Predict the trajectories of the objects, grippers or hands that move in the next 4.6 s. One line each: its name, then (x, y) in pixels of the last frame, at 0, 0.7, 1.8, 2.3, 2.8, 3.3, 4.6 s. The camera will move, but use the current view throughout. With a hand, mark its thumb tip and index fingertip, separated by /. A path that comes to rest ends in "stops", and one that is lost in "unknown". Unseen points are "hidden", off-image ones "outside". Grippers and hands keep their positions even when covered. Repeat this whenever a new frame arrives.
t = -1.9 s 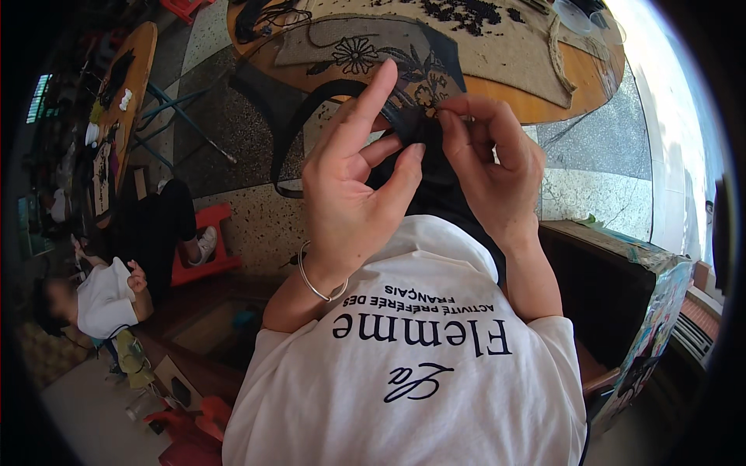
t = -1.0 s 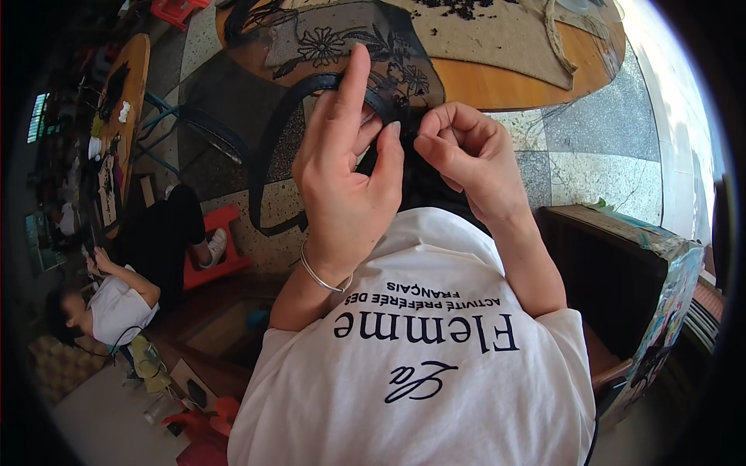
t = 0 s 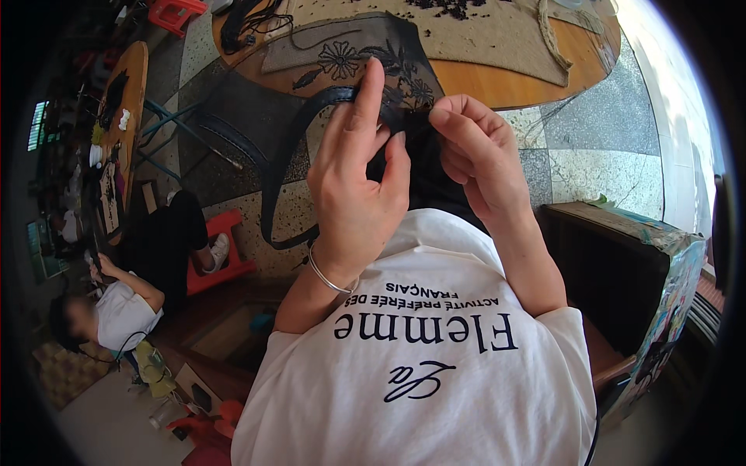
black embroidered mesh garment: (379, 73) (373, 71) (383, 74) (382, 77) (400, 82) (396, 86) (386, 79)
left hand: (393, 137)/(372, 63) (389, 135)/(370, 62) (392, 125)/(358, 62) (399, 134)/(378, 66) (409, 140)/(391, 74) (404, 136)/(381, 72) (396, 117)/(358, 64)
right hand: (429, 121)/(430, 118) (415, 134)/(418, 125) (415, 136)/(418, 134) (434, 138)/(418, 114) (428, 129)/(430, 117) (429, 129)/(426, 124) (419, 161)/(427, 158)

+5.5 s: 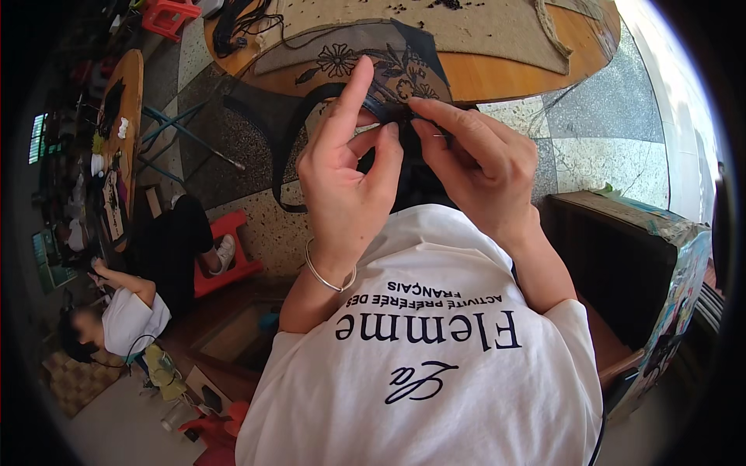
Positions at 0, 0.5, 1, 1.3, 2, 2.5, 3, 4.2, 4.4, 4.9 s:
black embroidered mesh garment: (385, 72) (397, 81) (395, 83) (383, 79) (327, 68) (349, 80) (312, 84) (343, 103) (378, 94) (383, 93)
sewing needle: (439, 136) hidden hidden hidden hidden hidden hidden (418, 155) (421, 158) (430, 166)
left hand: (392, 128)/(364, 64) (404, 141)/(384, 69) (405, 140)/(380, 69) (389, 130)/(354, 64) (332, 108)/(294, 57) (340, 122)/(315, 64) (313, 123)/(287, 72) (384, 154)/(400, 91) (394, 167)/(401, 106) (397, 160)/(397, 98)
right hand: (431, 122)/(425, 105) (430, 114)/(423, 110) (435, 108)/(423, 110) (458, 123)/(447, 114) (450, 160)/(451, 157) (404, 147)/(394, 138) (478, 102)/(480, 118) (412, 146)/(413, 132) (420, 146)/(418, 138) (431, 136)/(425, 134)

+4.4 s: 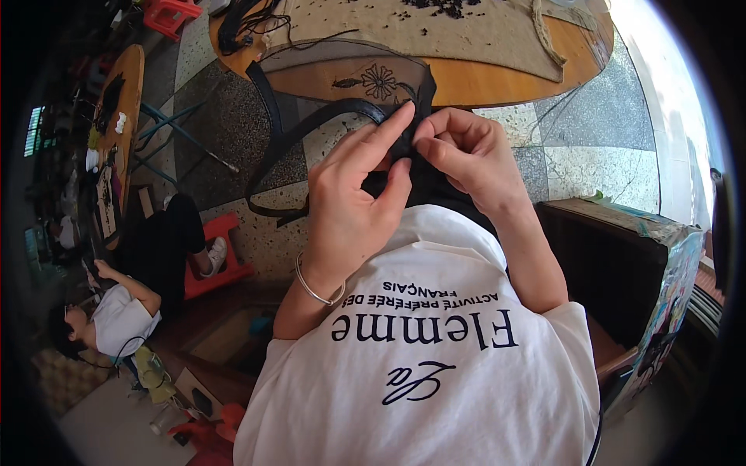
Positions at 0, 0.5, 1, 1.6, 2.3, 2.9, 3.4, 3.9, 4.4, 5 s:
black embroidered mesh garment: (385, 93) (390, 93) (390, 94) (400, 92) (414, 89) stops
sewing needle: (424, 156) (432, 163) (440, 171) (428, 144) (453, 176) hidden hidden hidden hidden hidden
left hand: (398, 163)/(407, 104) (401, 156)/(404, 96) (397, 154)/(407, 95) (406, 143)/(386, 85) (412, 136)/(416, 127) (403, 123)/(396, 114) (407, 121)/(402, 113) (406, 115)/(406, 113) (379, 108)/(395, 114) (408, 119)/(400, 114)
right hand: (423, 144)/(421, 137) (433, 135)/(428, 133) (430, 149)/(428, 133) (435, 146)/(431, 140) (437, 153)/(443, 142) (430, 143)/(439, 119) (445, 125)/(440, 124) (444, 132)/(441, 129) (451, 120)/(441, 118) (438, 133)/(436, 131)

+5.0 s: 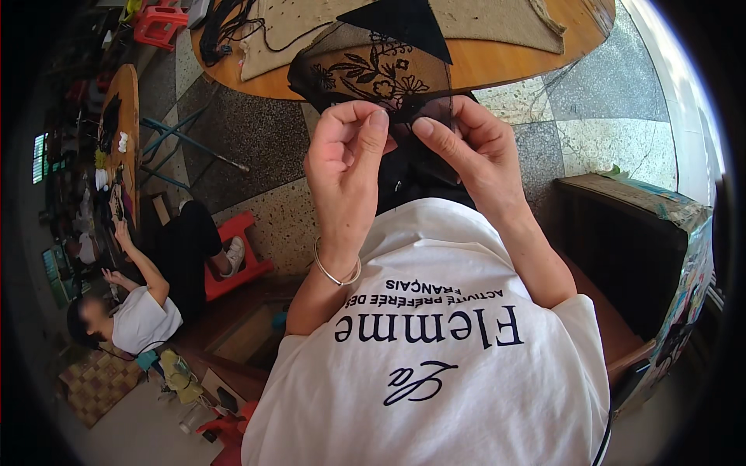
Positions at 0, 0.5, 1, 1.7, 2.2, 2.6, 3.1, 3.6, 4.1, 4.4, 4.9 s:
sewing needle: hidden hidden hidden hidden (433, 127) (426, 114) (419, 113) (423, 118) (420, 118) (412, 123) (425, 112)
left hand: (384, 115)/(377, 110) (388, 116)/(383, 108) (371, 115)/(387, 109) (372, 119)/(379, 110) (382, 116)/(382, 106) (391, 115)/(395, 106) (393, 113)/(396, 106) (404, 118)/(402, 111) (414, 124)/(403, 113) (404, 121)/(394, 115) (401, 115)/(389, 112)
right hand: (420, 127)/(419, 124) (418, 133)/(415, 125) (430, 118)/(417, 120) (429, 115)/(418, 115) (471, 129)/(468, 90) (451, 126)/(442, 107) (448, 127)/(443, 115) (445, 125)/(447, 117) (438, 125)/(443, 120) (434, 129)/(438, 124) (436, 119)/(429, 117)

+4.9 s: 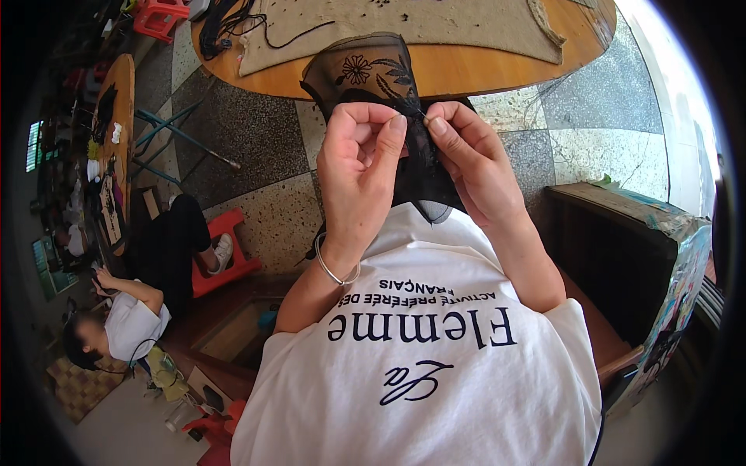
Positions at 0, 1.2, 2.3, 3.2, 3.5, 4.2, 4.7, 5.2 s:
black embroidered mesh garment: (396, 91) (402, 84) (404, 80) (391, 76) (401, 82) (430, 114) (435, 126) (439, 121)
left hand: (400, 117)/(388, 114) (378, 117)/(366, 114) (421, 137)/(399, 94) (398, 136)/(370, 87) (396, 158)/(362, 102) (363, 162)/(340, 145) (363, 158)/(361, 148) (379, 164)/(372, 143)
right hand: (433, 123)/(426, 121) (431, 133)/(431, 126) (445, 119)/(436, 115) (480, 133)/(470, 120) (450, 147)/(438, 107) (422, 190)/(410, 133) (472, 141)/(456, 170) (463, 143)/(434, 153)

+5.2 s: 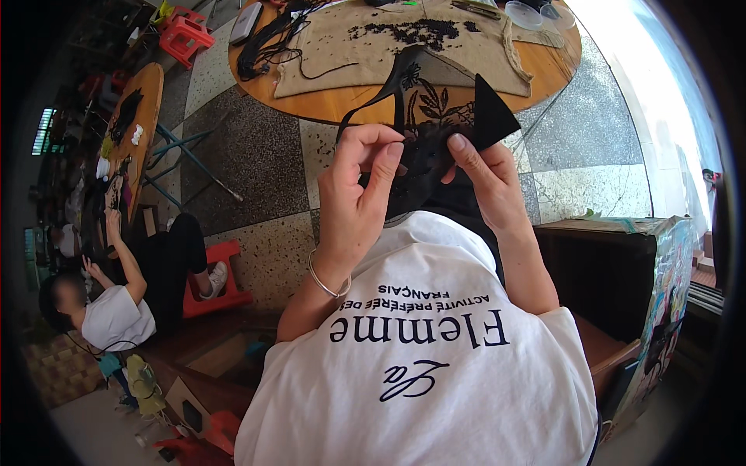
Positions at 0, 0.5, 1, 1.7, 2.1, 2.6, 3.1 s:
black embroidered mesh garment: (437, 122) (435, 120) (429, 124) (390, 96) (388, 101) (380, 94) (381, 94)
left hand: (397, 146)/(392, 134) (396, 144)/(391, 138) (381, 136)/(389, 133) (399, 152)/(384, 105) (397, 151)/(405, 105) (390, 146)/(389, 98) (389, 141)/(380, 99)
right hand: (453, 139)/(433, 150) (450, 137)/(432, 153) (447, 140)/(431, 163) (467, 101)/(471, 90) (427, 145)/(426, 130) (432, 147)/(432, 134) (420, 159)/(420, 146)

